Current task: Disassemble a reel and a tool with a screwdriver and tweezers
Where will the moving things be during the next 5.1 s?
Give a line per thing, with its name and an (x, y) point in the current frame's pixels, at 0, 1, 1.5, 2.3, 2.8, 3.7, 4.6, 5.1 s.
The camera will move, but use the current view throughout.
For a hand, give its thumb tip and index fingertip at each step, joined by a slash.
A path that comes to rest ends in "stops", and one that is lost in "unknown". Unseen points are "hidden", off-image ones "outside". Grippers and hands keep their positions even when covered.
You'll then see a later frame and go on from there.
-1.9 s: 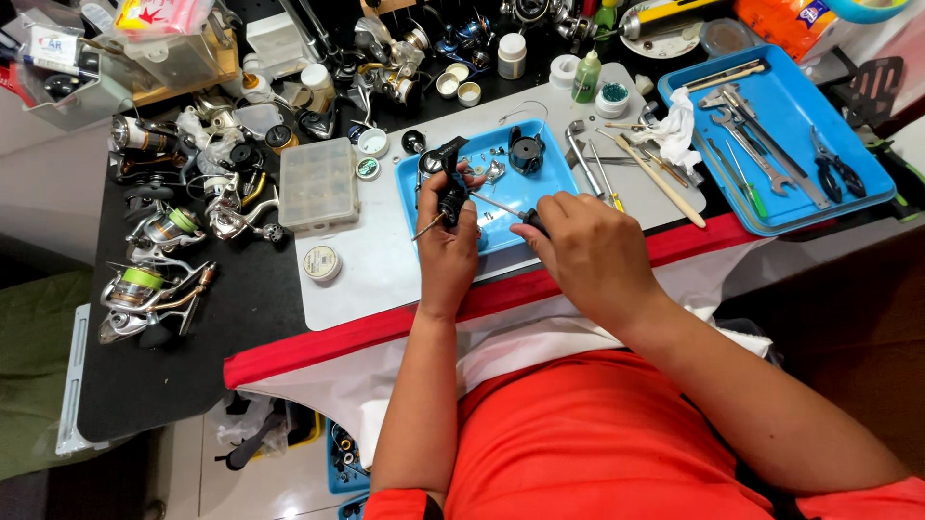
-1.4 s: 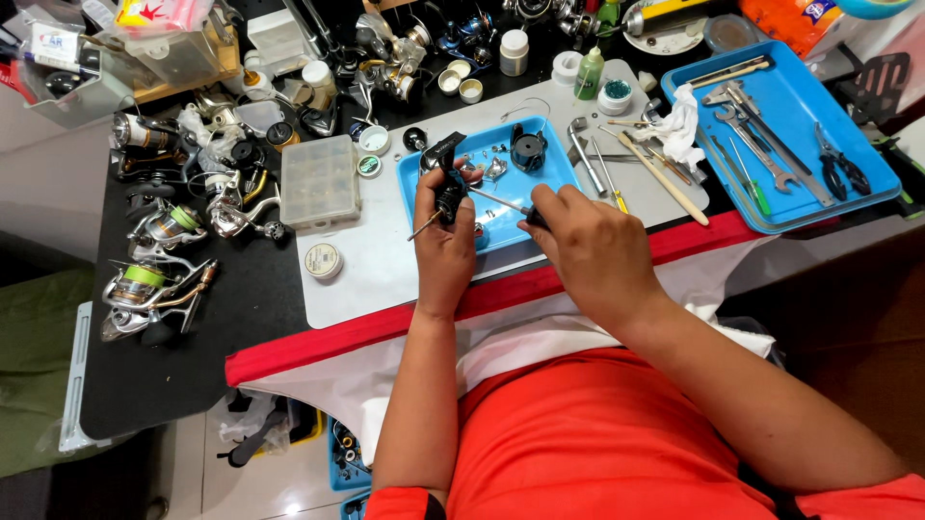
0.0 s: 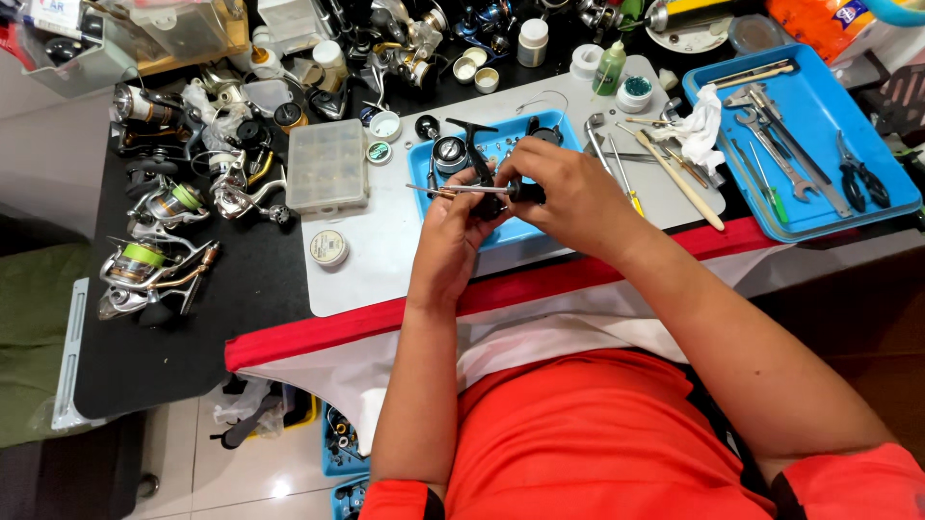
green and black screwdriver: (512, 191) (512, 202) (517, 185) (554, 188) (542, 238) (539, 242) (545, 236) (543, 232)
black reel body with shaft: (484, 202) (470, 198) (405, 184) (408, 179) (454, 188) (469, 190) (479, 190) (468, 190)
black reel side cover with foot: (474, 149) (484, 163) (422, 139) (471, 187) (490, 228) hidden hidden hidden
left hand: (478, 192)/(488, 166) (477, 189)/(478, 178) (425, 172)/(398, 160) (400, 176)/(409, 143) (481, 185)/(475, 159) (494, 185)/(482, 158) (499, 183)/(486, 157) (487, 183)/(475, 158)
right hand: (507, 200)/(507, 186) (495, 199)/(502, 197) (513, 209)/(517, 199) (563, 207)/(570, 187) (555, 250)/(545, 239) (549, 237)/(555, 272) (540, 229)/(562, 269) (537, 237)/(564, 239)

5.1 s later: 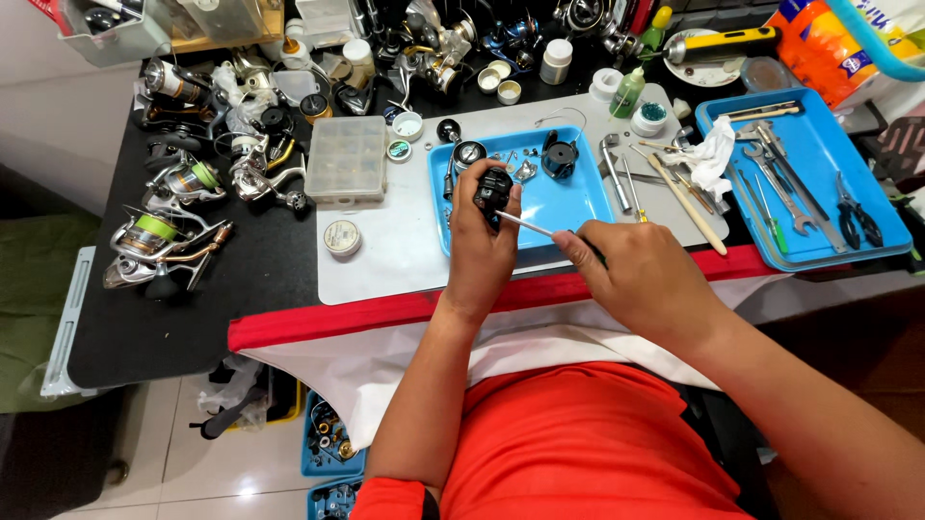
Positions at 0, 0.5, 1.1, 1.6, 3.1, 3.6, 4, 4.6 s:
green and black screwdriver: (561, 238) (563, 230) (557, 225) (559, 221) (544, 171) (535, 197) (540, 196) (607, 158)
black reel body with shaft: (493, 191) (491, 193) (487, 190) (483, 189) (475, 186) (406, 181) (417, 173) (496, 189)
black reel side cover with foot: hidden hidden hidden hidden hidden (460, 199) (470, 189) (538, 175)
left hand: (512, 186)/(502, 162) (509, 185)/(498, 164) (503, 183)/(493, 162) (501, 182)/(490, 162) (495, 189)/(471, 163) (379, 182)/(407, 164) (392, 175)/(418, 147) (484, 195)/(505, 153)
right hand: (556, 242)/(579, 247) (554, 242)/(589, 238) (560, 239)/(574, 226) (551, 235)/(578, 220) (519, 195)/(526, 189) (531, 215)/(533, 208) (534, 214)/(530, 206) (572, 160)/(564, 163)

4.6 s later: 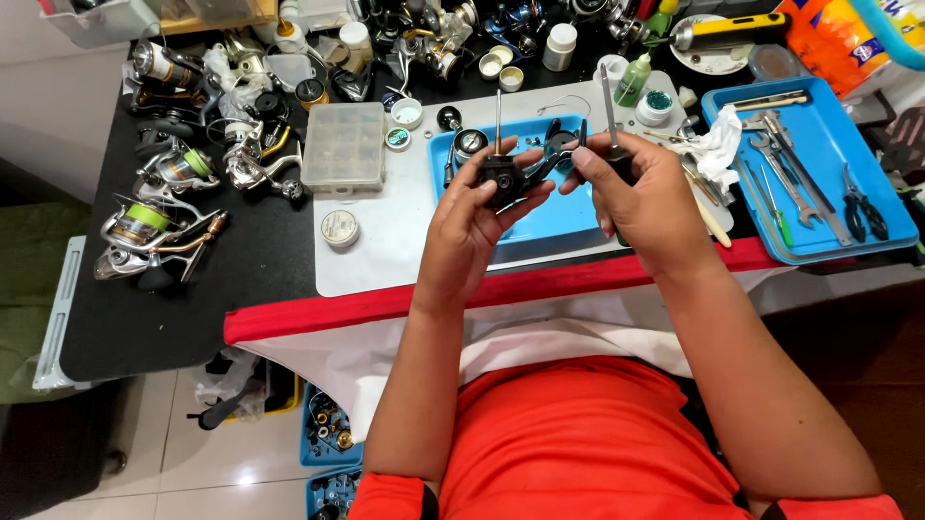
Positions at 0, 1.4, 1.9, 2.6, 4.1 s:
green and black screwdriver: (616, 147) (594, 148) (591, 139) (590, 139) (587, 125)
black reel body with shaft: (500, 179) (506, 195) (508, 195) (505, 190) (518, 187)
left hand: (488, 186)/(509, 142) (488, 182)/(521, 172) (484, 177)/(517, 173) (486, 185)/(508, 170) (512, 188)/(513, 164)
right hand: (579, 149)/(571, 153) (561, 149)/(554, 152) (563, 140)/(555, 153) (559, 138)/(554, 155) (552, 138)/(553, 142)

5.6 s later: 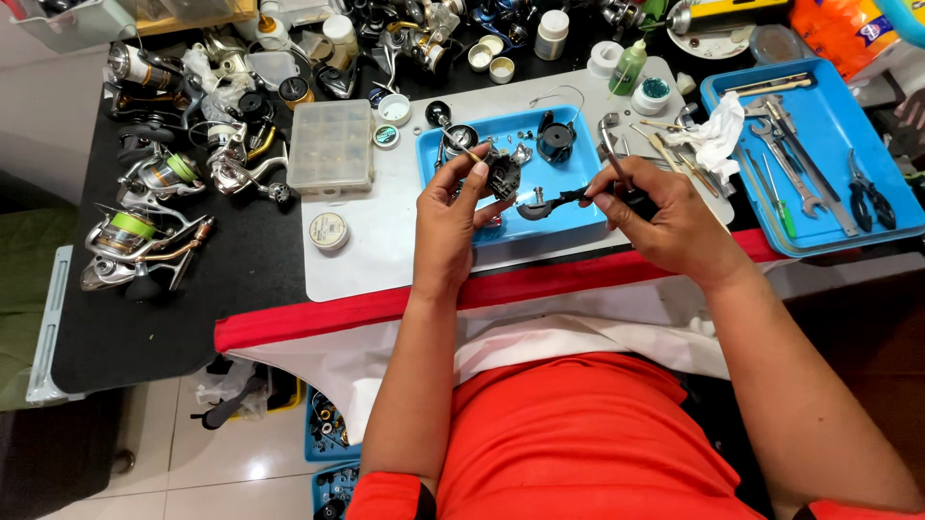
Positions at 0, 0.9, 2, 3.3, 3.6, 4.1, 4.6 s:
green and black screwdriver: (622, 179) (614, 236) (666, 163) (532, 176) (535, 171) (541, 162) (541, 161)
black reel body with shaft: (499, 176) (499, 180) (492, 183) (495, 205) (494, 205) (497, 202) (491, 198)
left hand: (483, 165)/(485, 145) (478, 169)/(486, 147) (462, 162)/(487, 144) (459, 171)/(514, 177) (463, 169)/(517, 184) (502, 176)/(526, 187) (503, 178)/(525, 189)
right hand: (594, 196)/(589, 192) (600, 249)/(592, 230) (654, 175)/(661, 156) (505, 184)/(504, 187) (513, 186)/(513, 185) (515, 182)/(514, 180) (523, 178)/(517, 183)

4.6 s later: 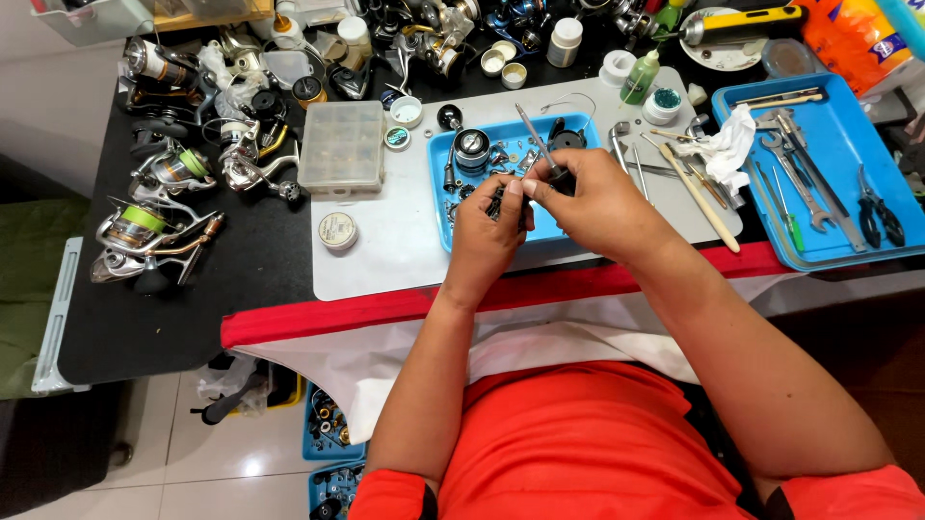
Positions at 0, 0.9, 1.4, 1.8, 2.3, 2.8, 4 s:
green and black screwdriver: (554, 168) (536, 176) (617, 124) (557, 158) (539, 157) (546, 164) (666, 158)
black reel body with shaft: (502, 202) (496, 199) (484, 196) (466, 198) (480, 201) (498, 209) (515, 199)
thin black ring: hidden hidden (561, 133) hidden hidden hidden (534, 183)
brass pinion gear: hidden hidden hidden hidden (491, 174) (508, 186) (531, 185)
left hand: (514, 182)/(536, 195) (515, 185)/(529, 179) (496, 179)/(514, 184) (447, 166)/(489, 171) (442, 168)/(502, 167) (479, 169)/(519, 170) (520, 209)/(526, 188)
right hand: (534, 183)/(529, 188) (524, 172)/(531, 170) (575, 124)/(580, 125) (540, 185)/(542, 181) (508, 175)/(503, 162) (525, 175)/(522, 170) (660, 175)/(667, 155)

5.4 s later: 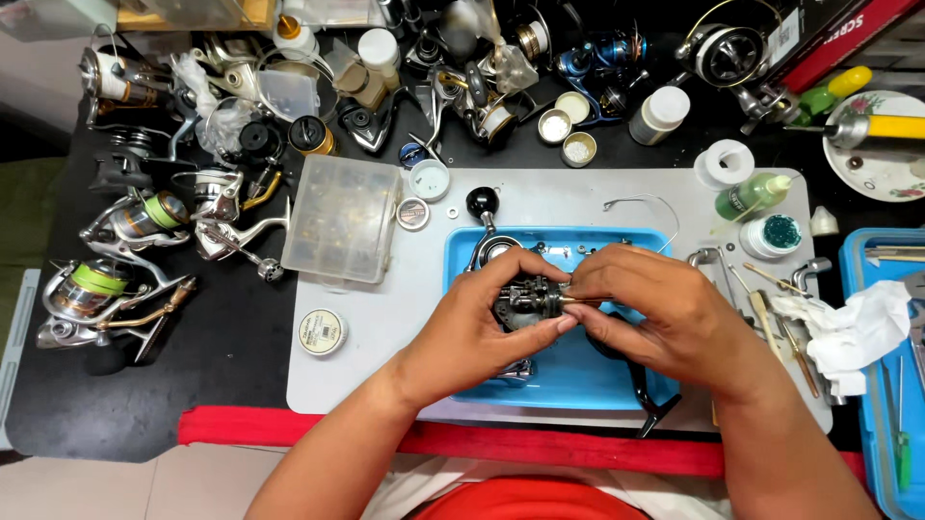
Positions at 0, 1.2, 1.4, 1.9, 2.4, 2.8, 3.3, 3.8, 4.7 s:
black reel body with shaft: (520, 302) (501, 305) (501, 304) (500, 301) (466, 280) (472, 282) (495, 293) (493, 290) (479, 275)
brass pinion gear: (567, 299) (581, 285) (579, 287) (570, 287) (534, 251) (543, 256) (566, 276) (562, 276) (571, 274)
left hand: (568, 321)/(564, 282) (558, 300)/(554, 283) (557, 298)/(554, 287) (550, 293)/(550, 283) (511, 259)/(510, 251) (522, 264)/(518, 255) (545, 284)/(542, 273) (545, 282)/(542, 272) (463, 227)/(514, 225)
right hand: (574, 314)/(574, 306) (592, 292)/(590, 285) (586, 295)/(585, 288) (576, 305)/(584, 280) (581, 312)/(578, 288) (551, 332)/(545, 313) (583, 285)/(584, 266) (576, 289)/(583, 275) (583, 291)/(588, 282)

